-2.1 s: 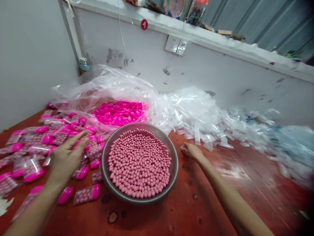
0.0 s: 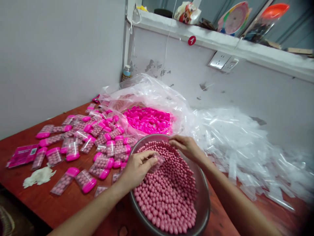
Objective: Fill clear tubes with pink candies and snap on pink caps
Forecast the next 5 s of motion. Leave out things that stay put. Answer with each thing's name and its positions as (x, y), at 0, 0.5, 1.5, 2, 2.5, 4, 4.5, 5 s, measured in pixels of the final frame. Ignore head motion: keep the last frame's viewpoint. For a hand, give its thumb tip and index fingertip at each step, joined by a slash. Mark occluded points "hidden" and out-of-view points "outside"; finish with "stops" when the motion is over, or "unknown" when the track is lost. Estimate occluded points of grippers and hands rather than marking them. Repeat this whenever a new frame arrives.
clear plastic tube: (156, 163) (157, 158) (155, 171) (154, 165) (153, 170) hidden hidden hidden
pink flip cap: hidden hidden (160, 170) (166, 161) (159, 169) hidden hidden hidden
left hand: (156, 158)/(161, 154) (156, 156)/(161, 153) (155, 171)/(161, 174) (154, 163)/(160, 157) (154, 169)/(160, 175) (122, 123)/(122, 119) unknown
right hand: (169, 142)/(168, 143) (147, 122)/(148, 122) (167, 176)/(156, 168) (177, 165)/(171, 156) (160, 167)/(156, 162) (139, 119)/(142, 122) (160, 118)/(159, 121) unknown

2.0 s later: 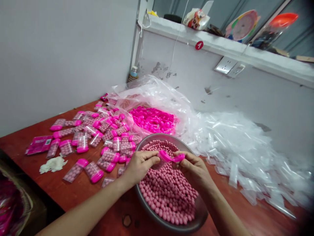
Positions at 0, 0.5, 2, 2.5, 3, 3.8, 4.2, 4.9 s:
pink flip cap: (170, 157) (164, 164) hidden hidden hidden hidden hidden hidden
clear plastic tube: hidden hidden hidden hidden hidden (163, 160) (157, 161) (165, 159)
left hand: (159, 158)/(164, 154) (159, 164)/(164, 170) (129, 121)/(129, 117) unknown
right hand: (181, 161)/(175, 153) (165, 162)/(161, 157) (145, 118)/(147, 121) (166, 118)/(164, 121) unknown

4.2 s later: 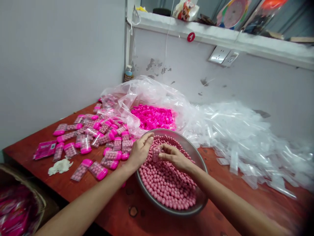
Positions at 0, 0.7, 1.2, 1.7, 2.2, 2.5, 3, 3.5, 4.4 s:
clear plastic tube: (156, 154) (164, 151) (158, 146) (156, 143) (156, 144) (156, 143) (156, 144) (157, 145) (159, 145)
left hand: (153, 139)/(156, 134) (161, 153)/(167, 149) (158, 146)/(160, 143) (155, 143)/(159, 141) (155, 145)/(159, 142) (155, 144)/(159, 140) (156, 145)/(160, 140) (156, 145)/(160, 141) (158, 146)/(163, 143)
right hand: (158, 154)/(157, 153) (168, 155)/(165, 150) (165, 131)/(163, 130) (156, 118)/(156, 118) (160, 119)/(161, 117) (164, 114)/(163, 111) (170, 121)/(172, 123) (170, 120)/(169, 120) (164, 113)/(166, 113)

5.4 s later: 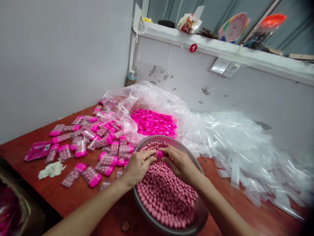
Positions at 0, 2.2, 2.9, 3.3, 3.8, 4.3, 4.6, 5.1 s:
clear plastic tube: (155, 157) (160, 168) hidden hidden hidden hidden hidden hidden
pink flip cap: (159, 155) (164, 168) hidden hidden hidden hidden hidden hidden
clear plastic tube: hidden hidden hidden hidden (222, 170) (210, 157) (175, 160) (165, 155)
left hand: (156, 157)/(161, 152) (162, 162)/(161, 155) (118, 141)/(119, 135) (138, 152)/(142, 145) (155, 165)/(158, 156) (157, 164)/(160, 155) (176, 166)/(174, 171) (164, 163)/(164, 168)
right hand: (164, 158)/(157, 152) (168, 164)/(167, 163) (167, 131)/(165, 131) (186, 140)/(185, 143) (224, 172)/(221, 170) (215, 157)/(213, 152) (179, 158)/(176, 152) (172, 151)/(164, 150)

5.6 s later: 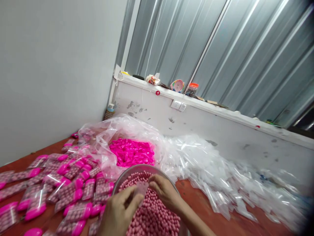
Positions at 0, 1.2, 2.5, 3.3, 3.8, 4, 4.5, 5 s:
clear plastic tube: (140, 192) (144, 196) (141, 187) (137, 203) (139, 199) (140, 197) (138, 193) hidden
pink flip cap: hidden hidden hidden (141, 197) (146, 207) (143, 188) (140, 183) hidden
left hand: (142, 191)/(144, 188) (143, 197)/(149, 195) (138, 191)/(142, 184) (139, 204)/(143, 211) (142, 208)/(148, 216) (138, 195)/(143, 190) (138, 191)/(142, 189) (105, 171)/(105, 163)
right hand: (154, 180)/(151, 182) (150, 199)/(144, 187) (150, 150)/(151, 150) (148, 203)/(146, 203) (149, 207)/(135, 196) (143, 208)/(142, 178) (136, 205)/(140, 175) (149, 194)/(149, 194)

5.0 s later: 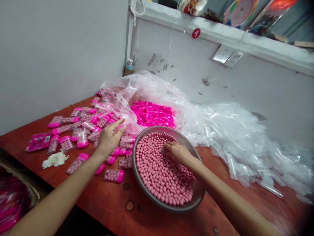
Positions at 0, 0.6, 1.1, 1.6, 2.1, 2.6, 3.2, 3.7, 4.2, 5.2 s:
clear plastic tube: (164, 151) (164, 152) (153, 154) (161, 147) (162, 155) (161, 150) (161, 148) (163, 150) (160, 145) (154, 154)
left hand: (125, 126)/(125, 119) (163, 153)/(167, 150) (149, 141)/(154, 135) (158, 147)/(162, 145) (161, 154)/(167, 150) (161, 148)/(164, 146) (160, 150)/(166, 144) (161, 149)/(168, 146) (159, 146)/(164, 144) (157, 155)/(160, 158)
right hand: (167, 151)/(167, 151) (165, 157)/(164, 147) (156, 154)/(153, 157) (161, 153)/(162, 147) (167, 161)/(163, 151) (171, 154)/(169, 152) (167, 144)/(162, 140) (174, 130)/(172, 129) (153, 119)/(153, 121) (167, 156)/(157, 150)

